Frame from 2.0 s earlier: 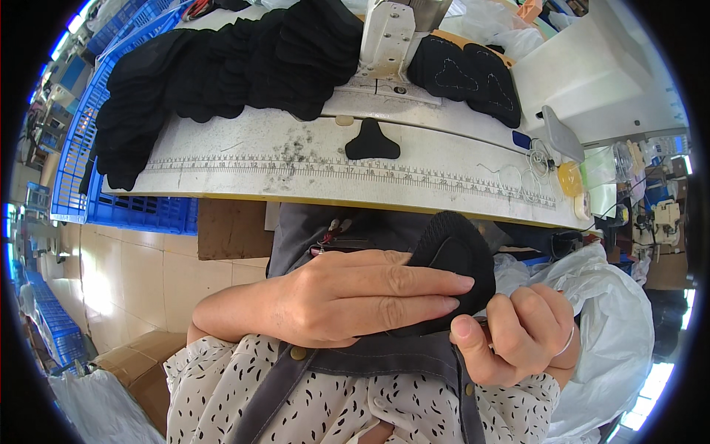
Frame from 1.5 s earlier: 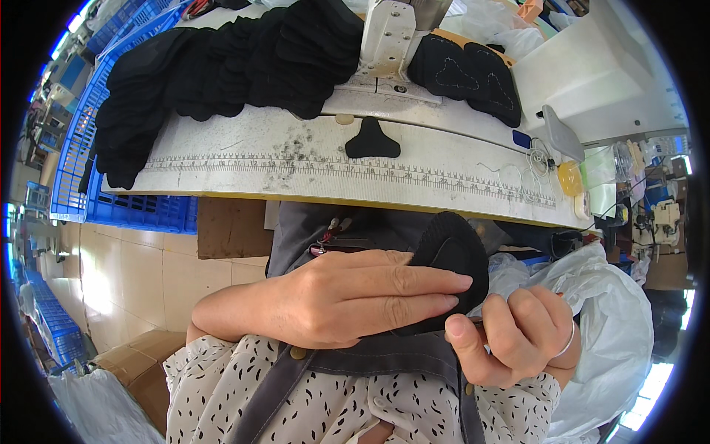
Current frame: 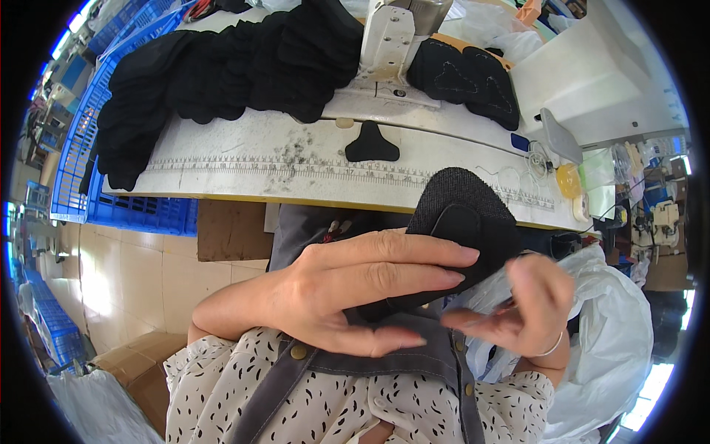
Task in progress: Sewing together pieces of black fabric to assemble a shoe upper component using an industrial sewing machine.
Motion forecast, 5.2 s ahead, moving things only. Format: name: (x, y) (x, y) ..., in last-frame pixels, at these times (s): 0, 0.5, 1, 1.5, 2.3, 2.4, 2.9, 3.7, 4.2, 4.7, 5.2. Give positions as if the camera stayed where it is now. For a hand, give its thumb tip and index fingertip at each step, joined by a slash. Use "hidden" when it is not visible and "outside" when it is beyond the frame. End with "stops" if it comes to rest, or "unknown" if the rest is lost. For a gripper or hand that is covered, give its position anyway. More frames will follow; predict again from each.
black fabric shoe piece with stitched patch: (453, 235) (451, 242) (451, 244) (451, 244) (450, 252) (449, 270) (443, 268) (446, 272) (446, 274) stops
small metal thread snips: (501, 307) (518, 285) (513, 303) (513, 292) (531, 284) (540, 272) (459, 304) (450, 324) (445, 328) stops
left hand: (418, 316)/(454, 276) (379, 238)/(369, 132) (411, 275)/(409, 173) (387, 252)/(405, 180) (398, 297)/(417, 249) (394, 297)/(415, 252) (392, 297)/(419, 261) (385, 306)/(430, 281) (380, 303)/(427, 295) (383, 310)/(429, 295) (383, 311)/(431, 296)
right hand: (463, 301)/(497, 271) (465, 277)/(494, 277) (470, 280)/(487, 263) (469, 270)/(490, 255) (473, 293)/(511, 250) (493, 294)/(556, 211) (469, 298)/(472, 283) (474, 308)/(458, 308) (472, 312)/(451, 312) (448, 316)/(477, 312) (443, 320)/(475, 316)

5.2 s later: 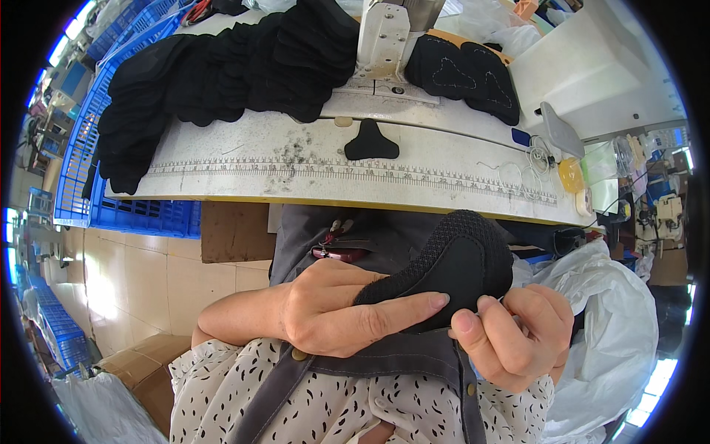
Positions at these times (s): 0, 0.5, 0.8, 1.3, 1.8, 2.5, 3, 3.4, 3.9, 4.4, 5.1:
right hand: (444, 318)/(475, 314) (445, 316)/(473, 312) (445, 314)/(471, 306) (447, 308)/(470, 302) (442, 313)/(476, 308) (441, 312)/(476, 306) (441, 313)/(477, 304) (454, 308)/(467, 298) (467, 309)/(459, 303) (468, 309)/(451, 306) (476, 306)/(448, 308)

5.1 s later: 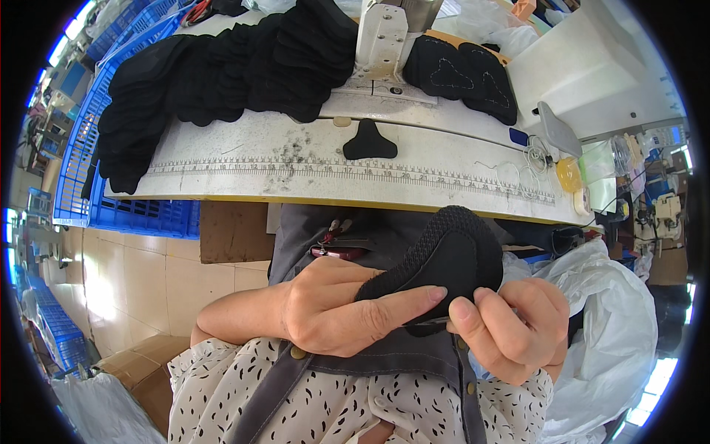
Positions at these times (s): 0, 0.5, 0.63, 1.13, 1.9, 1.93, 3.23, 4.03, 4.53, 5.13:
black fabric shoe piece with stitched patch: (444, 270) (445, 270) (445, 270) (446, 266) (463, 244) (463, 244) (449, 253) (444, 256) (438, 260) (436, 261)
small metal thread snips: (444, 321) (443, 320) (444, 320) (444, 314) (546, 284) (542, 278) (450, 294) (443, 295) stops
left hand: (387, 300)/(424, 288) (390, 302)/(422, 289) (390, 302)/(423, 289) (392, 294)/(432, 279) (384, 285)/(434, 269) (384, 287)/(437, 270) (407, 306)/(433, 269) (401, 305)/(428, 268) (400, 304)/(424, 272) (398, 307)/(422, 273)
right hand: (475, 303)/(446, 304) (471, 302)/(445, 304) (473, 302)/(447, 304) (470, 301)/(449, 300) (501, 269)/(550, 216) (506, 262)/(553, 207) (440, 305)/(460, 274) (433, 308)/(457, 271) (431, 305)/(454, 273) (427, 311)/(450, 272)

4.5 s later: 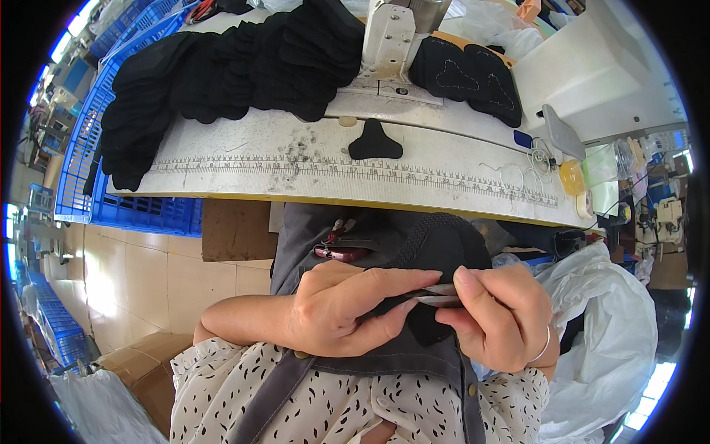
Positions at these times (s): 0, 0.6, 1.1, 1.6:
small metal thread snips: (448, 295) (446, 297) (467, 301) (455, 301)
right hand: (435, 306)/(460, 274) (431, 312)/(456, 273) (449, 313)/(476, 277) (448, 313)/(467, 277)

